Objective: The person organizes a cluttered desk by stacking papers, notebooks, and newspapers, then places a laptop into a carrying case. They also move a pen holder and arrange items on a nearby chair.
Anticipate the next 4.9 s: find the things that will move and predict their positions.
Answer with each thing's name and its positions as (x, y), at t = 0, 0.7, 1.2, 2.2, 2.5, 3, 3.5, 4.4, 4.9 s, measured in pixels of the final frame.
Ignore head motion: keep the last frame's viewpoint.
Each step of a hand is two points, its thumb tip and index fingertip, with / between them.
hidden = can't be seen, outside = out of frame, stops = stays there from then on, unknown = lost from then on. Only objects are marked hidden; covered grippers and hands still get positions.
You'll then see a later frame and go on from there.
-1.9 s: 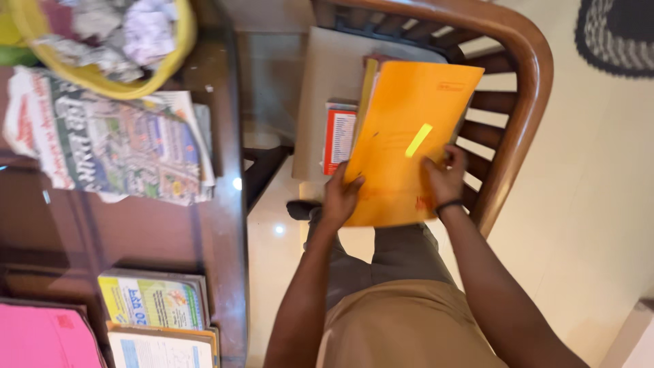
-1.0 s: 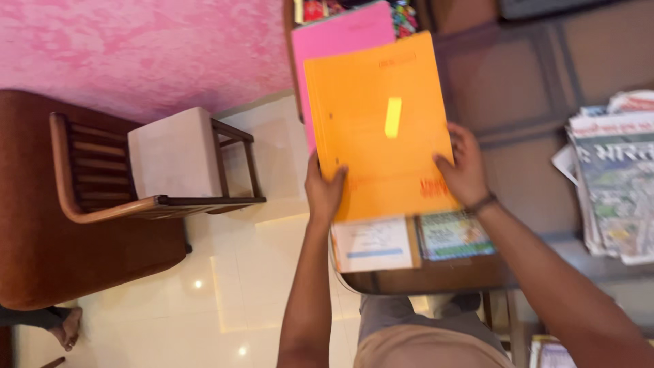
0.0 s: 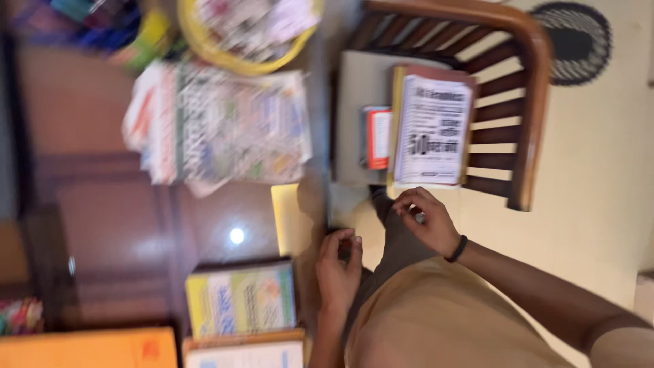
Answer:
SRG Graphics spiral-bound stack: (434, 128) (432, 112) (430, 119) (446, 120) (512, 113) (354, 279) (153, 323) (64, 302) (45, 301)
left hand: (355, 241)/(349, 233) (411, 150)/(393, 139) (407, 153)/(395, 144) (407, 158)/(392, 144) (447, 159)/(433, 146) (341, 341)/(324, 331) outside (114, 323)/(90, 339) (116, 322)/(82, 336)
right hand: (401, 211)/(397, 206) (432, 150)/(447, 138) (427, 154)/(441, 148) (460, 146)/(461, 126) (527, 152)/(516, 131) (397, 253)/(380, 230) (190, 270)/(167, 260) (114, 251)/(78, 230) (119, 251)/(88, 233)

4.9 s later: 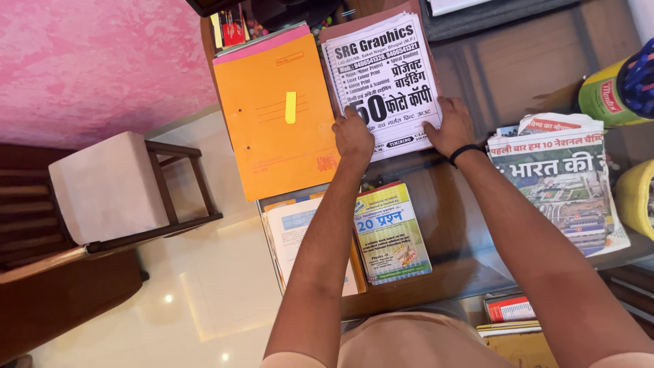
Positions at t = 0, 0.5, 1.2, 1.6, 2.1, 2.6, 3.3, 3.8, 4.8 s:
SRG Graphics spiral-bound stack: (381, 84) (401, 113) stops
brown scribbled folder: (516, 350) (516, 350) (518, 353) (509, 350) (510, 347) (508, 342) (454, 289) (286, 119) (294, 144)
left hand: (363, 135)/(348, 113) (518, 308)/(521, 298) (529, 365)/(536, 345) (531, 365)/(531, 337) (529, 365)/(537, 339) (529, 353)/(537, 340) (409, 324)/(405, 298) (239, 165)/(220, 147) outside
right hand: (426, 125)/(440, 99) (525, 306)/(529, 298) outside (515, 366)/(533, 366) outside/(525, 360) outside (507, 367)/(508, 350) (322, 141)/(337, 109) outside

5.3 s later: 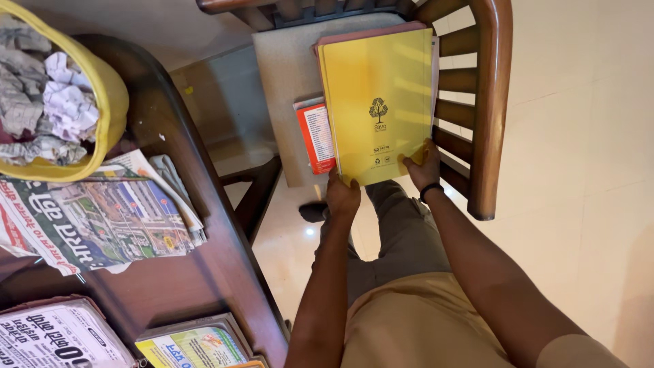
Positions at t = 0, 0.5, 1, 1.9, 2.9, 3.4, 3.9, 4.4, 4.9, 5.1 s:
yellow folder with tree logo: (379, 107) (394, 117) (410, 139) (147, 351) outside (91, 367) outside outside stops
cream newspaper with orange circle: hidden hidden hidden hidden (126, 320) (126, 320) (126, 320) (126, 320) (140, 306) (38, 287)
left hand: (354, 181)/(333, 165) (347, 175)/(335, 164) (359, 173)/(347, 164) outside outside outside outside outside/(126, 365) (131, 363)/(122, 361) (92, 318)/(95, 313)
right hand: (403, 160)/(424, 139) (421, 164)/(427, 158) (445, 190)/(446, 163) (216, 339)/(166, 324) outside (98, 348)/(84, 334) (86, 364)/outside (118, 351)/(100, 353) (165, 274)/(143, 258) (71, 269)/(17, 254)

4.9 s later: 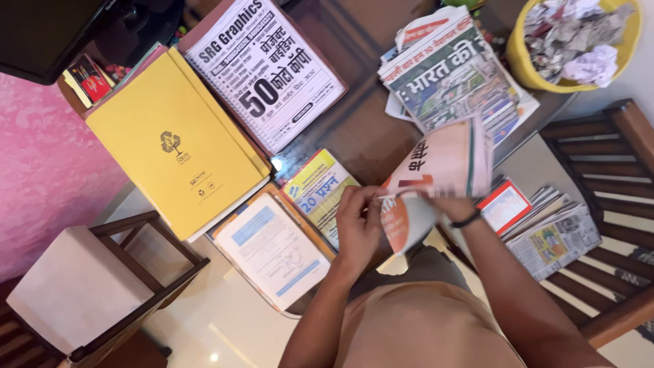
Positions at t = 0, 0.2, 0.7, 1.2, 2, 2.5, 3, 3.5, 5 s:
cream newspaper with orange circle: (437, 176) (435, 103) (462, 102) (462, 102) (462, 102) (462, 102) (462, 102) hidden hidden
newspaper bundle with yellow advert: (550, 233) (550, 233) (550, 233) (564, 272) (515, 281) (624, 291) (439, 163) (445, 84) (443, 79)
small red booklet: (502, 210) (502, 210) (502, 210) (502, 210) (502, 210) (502, 210) (502, 210) (502, 210) (555, 246)
left hand: (378, 195)/(378, 187) (405, 146)/(394, 145) (450, 142)/(444, 138) (533, 292)/(529, 276) (498, 296)/(482, 269) (599, 305)/(585, 265) (424, 203)/(415, 189) (456, 124)/(442, 110) (548, 253)/(520, 224)
right hand: (418, 176)/(426, 155) (474, 122)/(486, 89) (500, 156)/(509, 139) (561, 308)/(568, 305) (527, 295)/(528, 297) (635, 327)/(630, 302) (470, 193)/(473, 169) (499, 90)/(515, 54) (567, 255)/(573, 241)

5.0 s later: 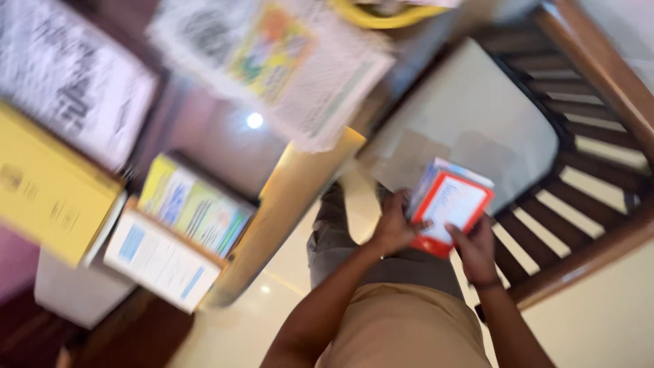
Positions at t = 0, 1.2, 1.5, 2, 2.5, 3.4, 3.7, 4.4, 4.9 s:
newspaper bundle with yellow advert: (274, 59) (274, 59) (274, 59) (245, 22) (194, 30) (304, 51) (295, 50) outside outside
small red booklet: (451, 210) (224, 184) (196, 216) (193, 203) stops
green book with pink flowers: (441, 169) (195, 140) (231, 154) stops
left hand: (428, 224)/(406, 191) (224, 218)/(213, 201) (200, 241)/(188, 228) (200, 65)/(175, 50) (182, 57)/(169, 36) (287, 75)/(250, 63) (291, 84)/(254, 73) (199, 24)/(168, 23) outside
right hand: (448, 225)/(461, 207) (232, 195)/(222, 166) (208, 218)/(201, 191) (269, 73)/(281, 36) (216, 69)/(208, 33) outside (287, 16)/outside outside outside

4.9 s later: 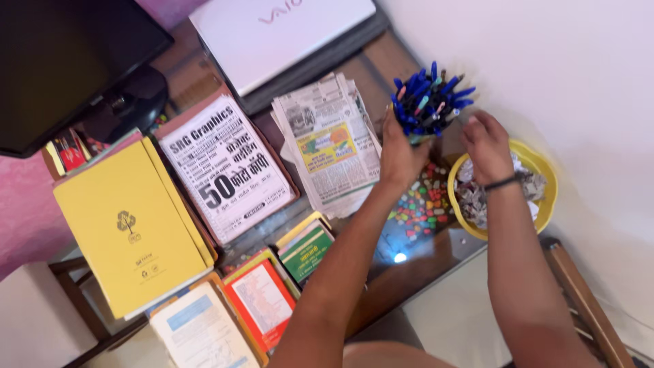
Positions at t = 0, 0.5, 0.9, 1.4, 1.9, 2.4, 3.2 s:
newspaper bundle with yellow advert: (329, 146) (329, 146) (329, 146) (329, 146) (329, 146) (355, 150) (352, 157)
green book with pink flowers: (307, 254) (307, 254) (307, 254) (307, 254) (307, 254) (307, 254) (336, 281)
pen holder full of pens: (426, 107) (404, 65) (404, 73) stops
yellow bin of crumpled paper: (504, 190) (504, 190) (504, 190) (474, 139) (467, 122) stops
left hand: (425, 141)/(389, 105) (400, 96)/(370, 67) (476, 201)/(454, 175) (449, 167)/(436, 150) (353, 195)/(319, 186) (359, 184)/(326, 177) (342, 334)/(314, 306)
right hand: (471, 119)/(470, 110) (435, 67)/(424, 67) (571, 221)/(585, 200) (524, 178)/(530, 161) (434, 193)/(443, 176) (406, 178)/(408, 163) (363, 306)/(370, 262)

